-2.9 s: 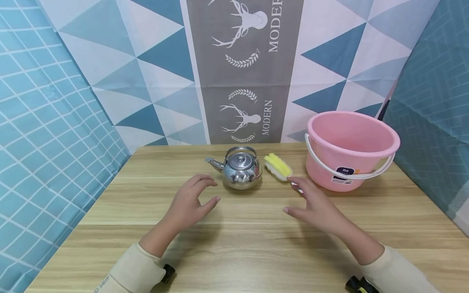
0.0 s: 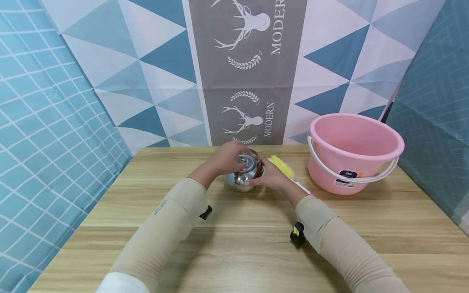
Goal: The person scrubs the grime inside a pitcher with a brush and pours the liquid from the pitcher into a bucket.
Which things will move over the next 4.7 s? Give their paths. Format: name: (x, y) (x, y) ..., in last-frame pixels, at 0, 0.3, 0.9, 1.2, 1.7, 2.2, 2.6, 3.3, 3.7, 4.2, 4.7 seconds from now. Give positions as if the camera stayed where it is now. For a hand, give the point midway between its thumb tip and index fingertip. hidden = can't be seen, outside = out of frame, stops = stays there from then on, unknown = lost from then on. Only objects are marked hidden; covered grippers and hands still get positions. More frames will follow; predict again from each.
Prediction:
steel teapot lid: (245, 163) (245, 163) (245, 164) (244, 164) (243, 162) (241, 160) (233, 158) (209, 164) (200, 172) (190, 179) (179, 188)
left hand: (245, 161) (244, 160) (242, 162) (241, 160) (243, 158) (238, 157) (230, 156) (207, 161) (197, 170) (186, 177) (174, 185)

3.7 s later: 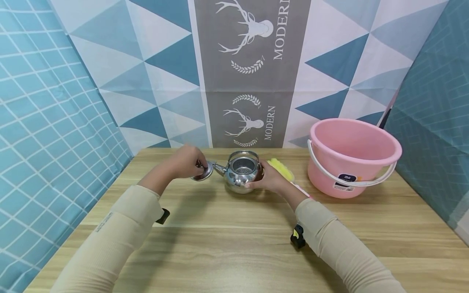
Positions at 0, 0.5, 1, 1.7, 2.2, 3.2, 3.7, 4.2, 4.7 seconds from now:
steel teapot lid: (204, 172) (194, 179) (183, 187) (180, 190) (181, 191) (183, 187) stops
left hand: (199, 170) (188, 177) (176, 185) (175, 188) (175, 189) (181, 182) (191, 176) (203, 173) (219, 173)

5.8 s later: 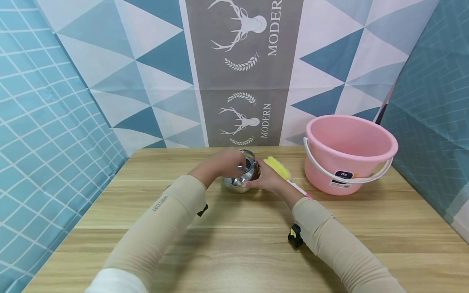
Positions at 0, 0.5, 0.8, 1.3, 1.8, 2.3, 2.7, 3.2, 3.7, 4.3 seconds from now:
steel tea strainer basket: (245, 165) (248, 166) (248, 166) (248, 165) (247, 164) (245, 164) (240, 162) (233, 167) (222, 175) (212, 183)
left hand: (237, 173) (238, 176) (236, 174) (235, 172) (235, 171) (234, 169) (230, 173) (220, 181) (208, 189) (197, 194)

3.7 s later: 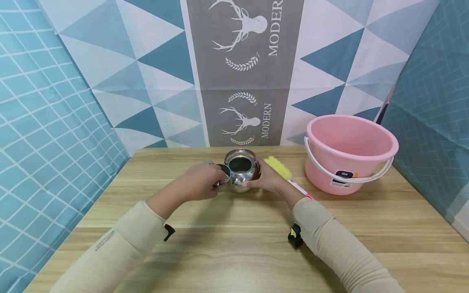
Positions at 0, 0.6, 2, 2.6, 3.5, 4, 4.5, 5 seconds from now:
steel tea strainer basket: (223, 174) (213, 182) (204, 182) (204, 182) (204, 183) (204, 184) (202, 183) (199, 183)
left hand: (209, 188) (198, 193) (190, 188) (190, 188) (193, 190) (203, 184) (210, 189) (224, 199)
right hand: (243, 171) (243, 171) (244, 171) (243, 171) (243, 170) (247, 171) (258, 175) (270, 180)

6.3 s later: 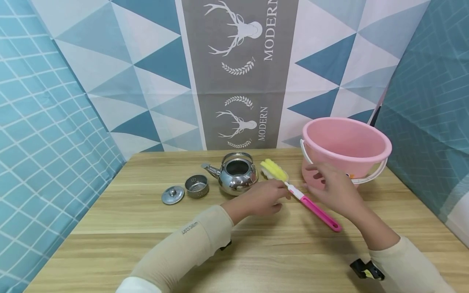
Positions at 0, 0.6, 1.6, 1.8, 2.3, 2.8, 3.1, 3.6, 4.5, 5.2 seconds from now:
yellow sponge brush with pink handle: (297, 192) (298, 195) (297, 197) (293, 198) (290, 196) (283, 191) (278, 186) (265, 178) (261, 173) (262, 169)
left hand: (282, 203) (293, 199) (303, 205) (297, 208) (293, 204) (283, 197) (277, 188) (266, 177) (261, 172) (252, 164)
right hand: (304, 179) (330, 181) (340, 187) (342, 189) (336, 192) (321, 195) (317, 195) (298, 194) (265, 207) (263, 207)

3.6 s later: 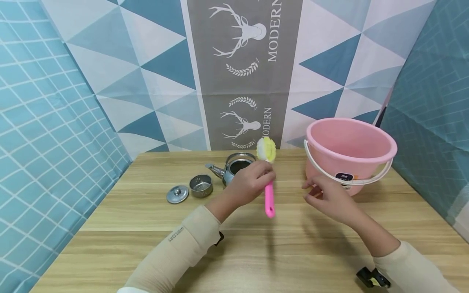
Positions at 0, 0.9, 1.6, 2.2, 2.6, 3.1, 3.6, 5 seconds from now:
yellow sponge brush with pink handle: (268, 177) (264, 173) (265, 169) (260, 171) (249, 168) (234, 171) (225, 170) (207, 171)
left hand: (269, 177) (264, 172) (255, 164) (260, 163) (251, 164) (237, 172) (226, 174) (205, 177)
right hand: (301, 194) (268, 206) (266, 206) (260, 217) (266, 213) (271, 199) (265, 188) (242, 175)

